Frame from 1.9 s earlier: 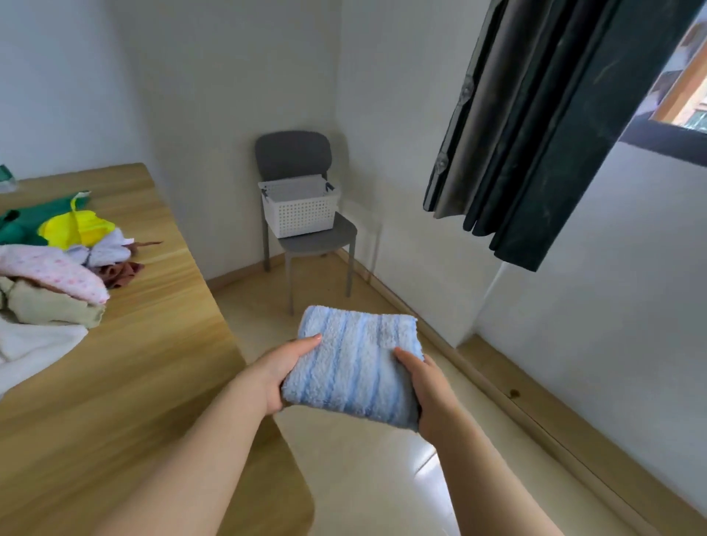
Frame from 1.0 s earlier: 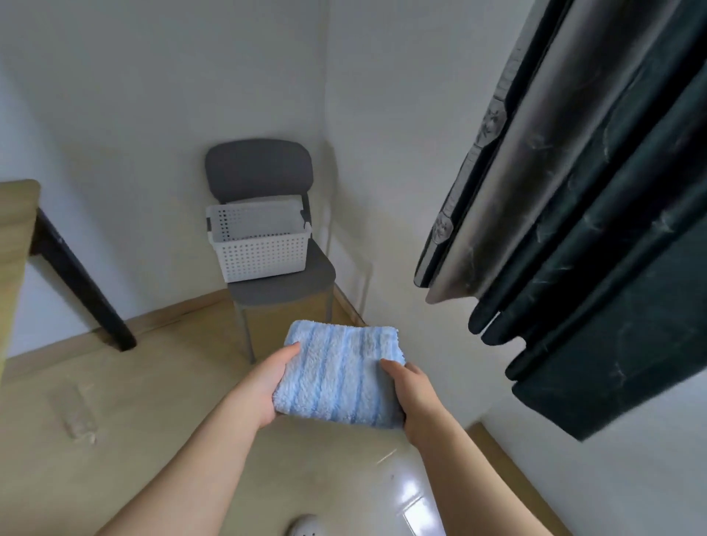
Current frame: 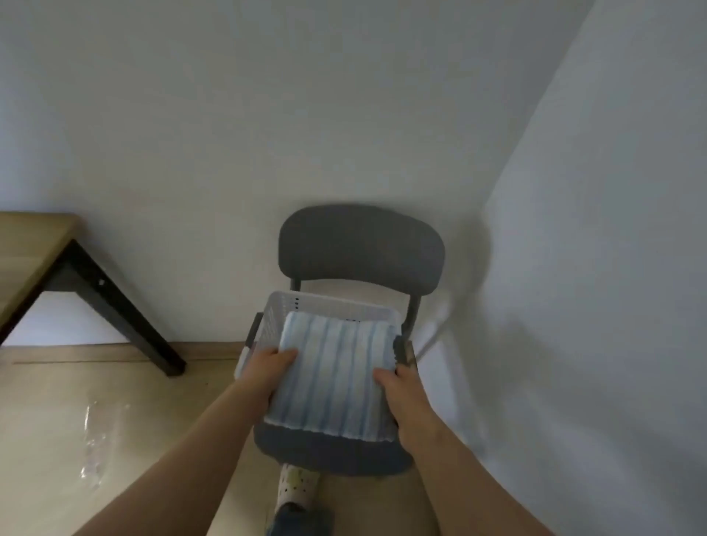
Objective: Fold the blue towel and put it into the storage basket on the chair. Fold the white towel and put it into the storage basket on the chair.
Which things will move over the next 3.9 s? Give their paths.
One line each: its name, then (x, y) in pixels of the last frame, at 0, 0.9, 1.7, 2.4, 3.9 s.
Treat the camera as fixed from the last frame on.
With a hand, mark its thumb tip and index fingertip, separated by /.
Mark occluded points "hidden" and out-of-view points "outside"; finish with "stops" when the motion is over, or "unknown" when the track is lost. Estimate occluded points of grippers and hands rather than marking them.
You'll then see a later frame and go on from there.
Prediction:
blue striped towel: (334, 376) (305, 330) (210, 530) hidden hidden
left hand: (297, 351)/(293, 356) (284, 334)/(289, 336) outside unknown
right hand: (376, 374)/(373, 365) (337, 343)/(342, 342) outside unknown

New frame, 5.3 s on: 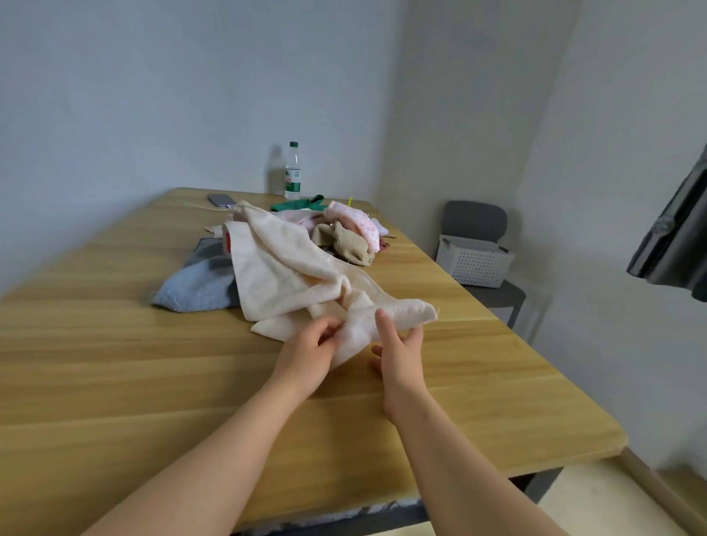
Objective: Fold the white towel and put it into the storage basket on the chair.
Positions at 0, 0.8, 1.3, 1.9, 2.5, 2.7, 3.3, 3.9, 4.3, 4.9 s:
white towel with red print: (315, 285) (350, 329) (363, 333) (388, 365) (375, 373) (394, 379) (405, 364) (413, 343) (394, 346) (348, 351)
left hand: (341, 327)/(351, 322) (370, 334)/(387, 330) (389, 362)/(397, 369) (364, 351)/(370, 330) (302, 337)/(288, 329) (372, 356)/(372, 338) (431, 342)/(423, 317) (281, 300)/(295, 289) (246, 361)/(253, 348) (248, 338)/(237, 346)
right hand: (374, 308)/(395, 303) (444, 337)/(463, 305) (412, 349)/(419, 371) (415, 356)/(404, 330) (416, 357)/(410, 343) (433, 349)/(432, 325) (477, 346)/(479, 331) (348, 330)/(344, 317) (353, 330)/(354, 324) (355, 333)/(355, 328)

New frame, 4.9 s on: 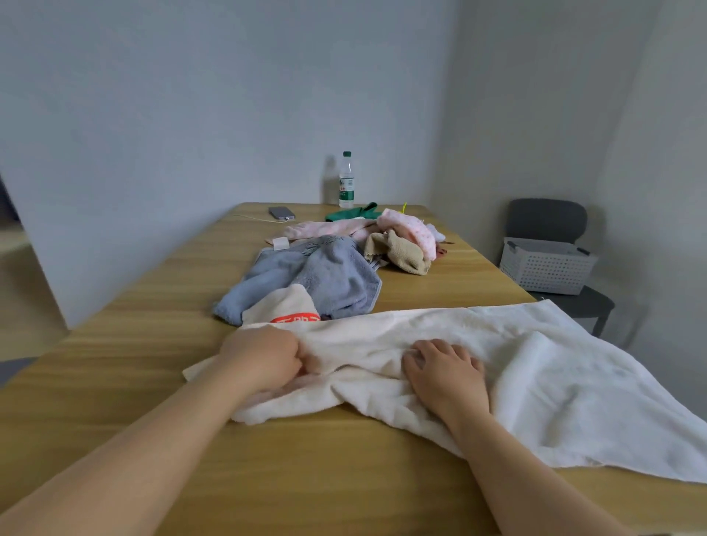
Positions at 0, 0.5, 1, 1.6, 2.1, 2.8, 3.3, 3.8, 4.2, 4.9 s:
white towel with red print: (403, 370) (396, 365) (394, 381) (375, 394) (371, 407) (382, 422) (370, 412) (486, 419) (465, 415) (443, 419)
left hand: (302, 352)/(292, 359) (289, 350)/(276, 343) (297, 364)/(275, 351) (313, 362)/(293, 335) (288, 384)/(271, 352) (282, 378)/(290, 359) (193, 386)/(200, 377) (480, 290)/(484, 261) (419, 398)/(406, 362) (412, 291)/(414, 286)
right hand: (411, 350)/(410, 344) (411, 349)/(412, 343) (394, 364)/(397, 347) (378, 360)/(381, 343) (409, 382)/(404, 345) (394, 425)/(391, 387) (343, 411)/(345, 389) (545, 345)/(526, 344) (483, 390)/(494, 362) (513, 364)/(513, 394)

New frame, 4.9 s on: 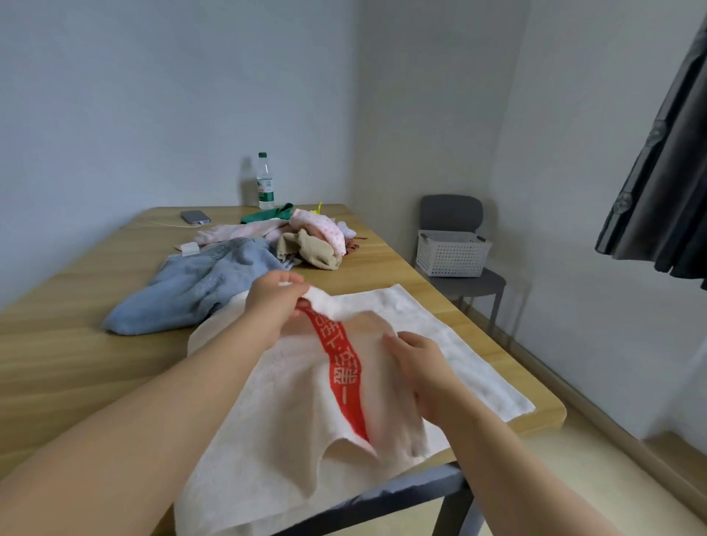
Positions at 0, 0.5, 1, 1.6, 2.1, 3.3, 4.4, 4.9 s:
white towel with red print: (331, 392) (359, 365) (339, 387) (349, 382) (350, 376) (358, 388) (397, 372) (387, 373)
left hand: (304, 284)/(304, 280) (414, 282)/(396, 248) (375, 350)/(364, 329) (421, 311)/(409, 304) (400, 293)/(404, 299) (355, 373)/(351, 349) (315, 322)/(311, 324) (342, 348)/(354, 322)
right hand: (386, 337)/(386, 362) (471, 332)/(466, 328) (459, 357)/(465, 351) (464, 363)/(470, 371) (461, 368)/(459, 372) (401, 371)/(399, 352) (424, 350)/(417, 341) (428, 351)/(420, 344)

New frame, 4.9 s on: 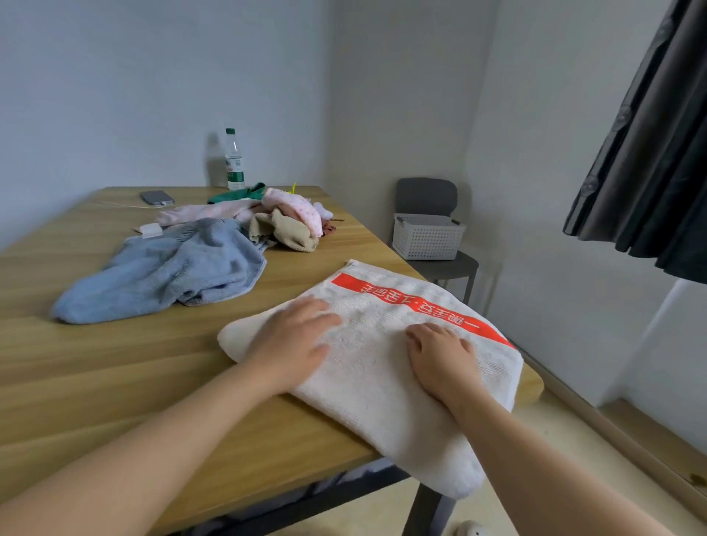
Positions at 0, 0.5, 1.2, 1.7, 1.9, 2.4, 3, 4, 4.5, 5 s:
white towel with red print: (370, 354) (388, 356) (373, 347) (371, 346) (348, 344) (316, 314) (317, 328) (324, 348) (325, 327) (351, 271)
left hand: (323, 330)/(335, 303) (374, 366)/(388, 359) (440, 463)/(447, 348) (328, 334)/(329, 320) (262, 275)/(262, 296) (221, 277)/(221, 295) (226, 293)/(214, 310) (217, 303)/(212, 295) (299, 246)/(316, 218) (303, 207)/(304, 201)
right hand: (412, 330)/(402, 324) (488, 391)/(541, 378) (438, 363)/(436, 367) (478, 344)/(473, 360) (478, 324)/(473, 331) (385, 240)/(377, 249) (353, 290)/(351, 287) (361, 309)/(362, 306) (295, 276)/(306, 237) (333, 184)/(360, 167)

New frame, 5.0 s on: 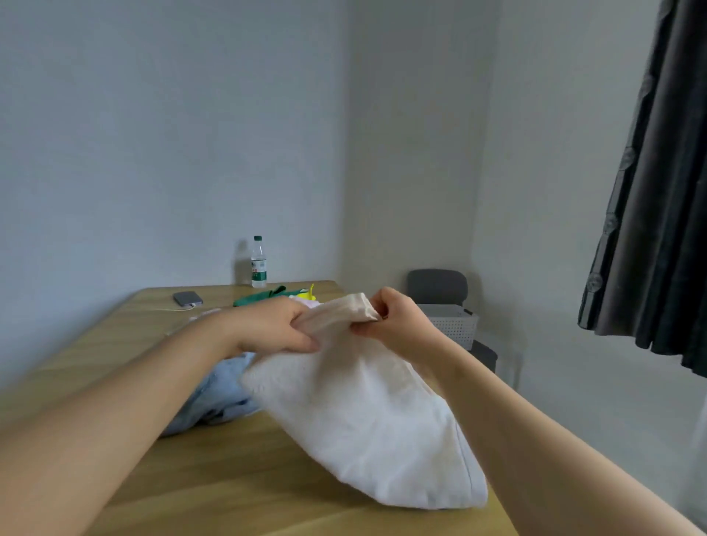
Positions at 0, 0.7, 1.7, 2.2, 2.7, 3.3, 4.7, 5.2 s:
white towel with red print: (365, 409) (358, 365) (347, 496) (332, 462) (338, 453) (333, 473) (390, 410) (441, 415)
left hand: (322, 348)/(324, 342) (326, 216)/(327, 212) (308, 466)/(312, 436) (293, 383)/(286, 393) (311, 406)/(317, 393) (316, 458)/(318, 427) (374, 404)/(372, 391) (424, 388)/(418, 381)
right hand: (348, 326)/(371, 316) (410, 207)/(409, 226) (413, 436)/(403, 440) (367, 422)/(375, 424) (386, 407)/(394, 411) (338, 454)/(339, 432) (398, 405)/(415, 390) (460, 408)/(472, 421)

